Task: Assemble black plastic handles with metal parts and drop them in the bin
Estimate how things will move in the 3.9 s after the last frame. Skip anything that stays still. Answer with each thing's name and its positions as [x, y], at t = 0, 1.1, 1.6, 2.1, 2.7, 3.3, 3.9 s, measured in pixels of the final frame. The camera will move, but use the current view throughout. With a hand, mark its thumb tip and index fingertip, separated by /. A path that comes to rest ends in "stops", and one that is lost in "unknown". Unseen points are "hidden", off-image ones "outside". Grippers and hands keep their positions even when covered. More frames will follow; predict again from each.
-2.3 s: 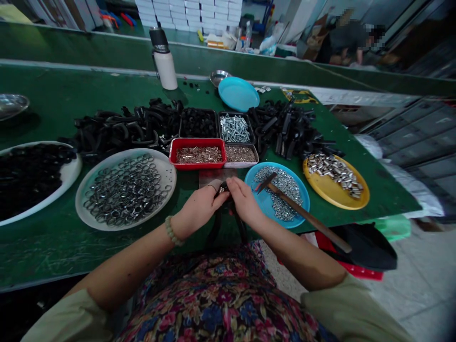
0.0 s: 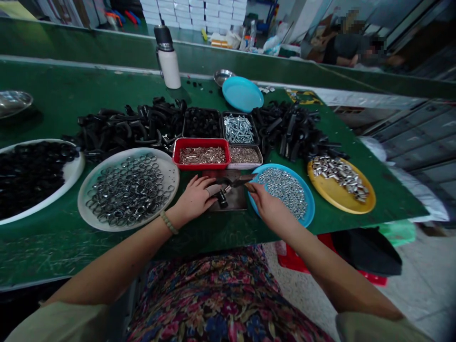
wooden-handled hammer: [253, 193] [303, 210] [303, 210] [303, 210] [303, 210] [303, 210] [279, 194]
curved black plastic handle: [217, 195] [220, 186] [217, 193] [217, 193] [218, 194] [220, 190] [223, 190]
straight black plastic handle: [219, 181] [230, 202] stops
left hand: [215, 200]/[220, 187] [217, 193]/[217, 195] [247, 151]/[245, 155] [245, 156]/[245, 156] [224, 187]/[225, 187] [224, 188]/[222, 188] [226, 190]/[222, 189]
right hand: [254, 197]/[248, 188] [253, 159]/[253, 158] [254, 157]/[250, 156] [235, 181]/[235, 182] [230, 179]/[231, 180] [229, 178]/[230, 179] [264, 178]/[259, 170]

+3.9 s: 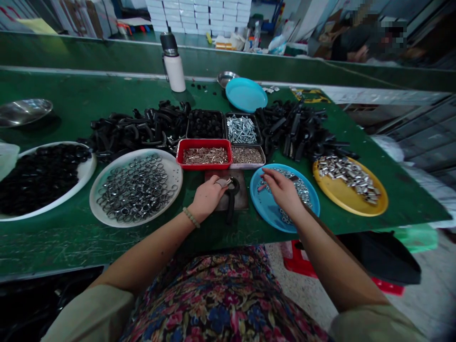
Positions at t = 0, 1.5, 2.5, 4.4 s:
wooden-handled hammer: [279, 193] [245, 198] [271, 197] [302, 213]
curved black plastic handle: [224, 189] [214, 194] [227, 187] [29, 241]
straight black plastic handle: [231, 204] [229, 202] [233, 205] [57, 234]
left hand: [227, 189]/[223, 188] [218, 159]/[219, 154] [228, 183]/[229, 183] [98, 151]/[95, 156]
right hand: [264, 177]/[259, 169] [250, 202]/[244, 189] [270, 199]/[266, 189] unknown

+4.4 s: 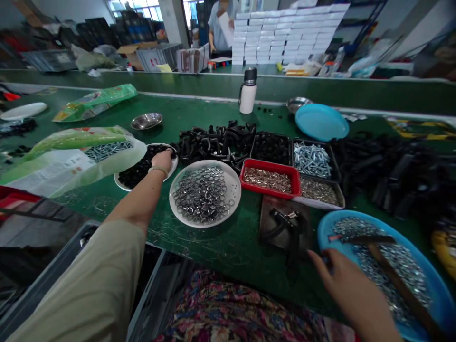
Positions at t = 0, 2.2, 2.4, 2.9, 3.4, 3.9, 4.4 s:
silver bolt: hidden [329, 161] [312, 178] [318, 212] [300, 227] [293, 237] [278, 236]
small black plastic knob: hidden hidden hidden [268, 152] [288, 221] [294, 231] [274, 237]
left hand: [188, 157]/[183, 159] [195, 177]/[197, 173] [254, 153]/[254, 154] [273, 158]/[275, 157] [292, 221]/[294, 214] [298, 248]/[295, 227] [273, 238]/[275, 225]

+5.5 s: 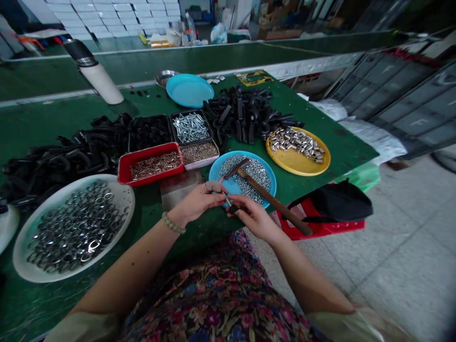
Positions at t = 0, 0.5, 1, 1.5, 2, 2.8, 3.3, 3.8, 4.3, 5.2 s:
silver bolt: [227, 199] [251, 186] [227, 189] [191, 197] [172, 209] [184, 183] [177, 192] [170, 202] [163, 211] hidden
small black plastic knob: [232, 209] [256, 196] [233, 201] [199, 203] [179, 211] [193, 192] [186, 201] [179, 210] [172, 219] [169, 216]
curved black plastic handle: hidden hidden hidden hidden hidden hidden [43, 173] [50, 193] [142, 223] [155, 214]
left hand: [225, 198]/[224, 194] [240, 184]/[242, 174] [225, 184]/[227, 179] [189, 198]/[192, 192] [171, 203]/[172, 208] [143, 201]/[153, 173] [54, 178]/[53, 172] [45, 170]/[35, 163] [154, 205]/[151, 195] [168, 225]/[162, 192]
right hand: [237, 212]/[228, 198] [257, 199]/[251, 192] [235, 203]/[231, 197] [201, 203]/[196, 200] [188, 221]/[177, 215] [194, 191]/[195, 184] unknown

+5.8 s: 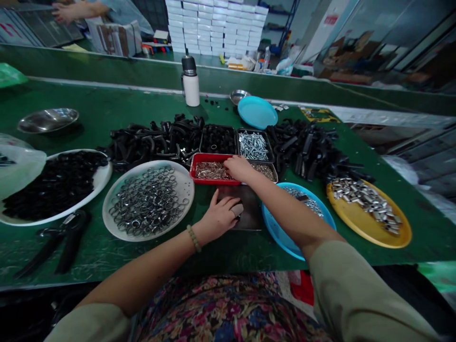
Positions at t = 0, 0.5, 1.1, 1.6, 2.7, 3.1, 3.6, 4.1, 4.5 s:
wooden-handled hammer: [305, 199] [305, 199] [305, 199] [304, 217] [267, 211] [295, 216] [322, 235] stops
curved black plastic handle: [234, 211] [236, 209] [236, 210] [236, 210] [236, 209] [237, 213] [244, 203] [242, 209] [239, 209]
left hand: [236, 220]/[243, 210] [235, 221]/[239, 201] [236, 220]/[236, 198] [237, 220]/[237, 196] [236, 219]/[237, 200] [239, 215]/[245, 203] [255, 195]/[242, 180] [245, 191]/[238, 187] [250, 202]/[237, 189]
right hand: [226, 169]/[225, 169] [228, 166]/[225, 165] [242, 198]/[242, 200] [295, 212]/[301, 205] [261, 205]/[255, 200] [290, 216]/[290, 211] [350, 199]/[350, 195] [366, 190]/[368, 186] [342, 200]/[345, 197]

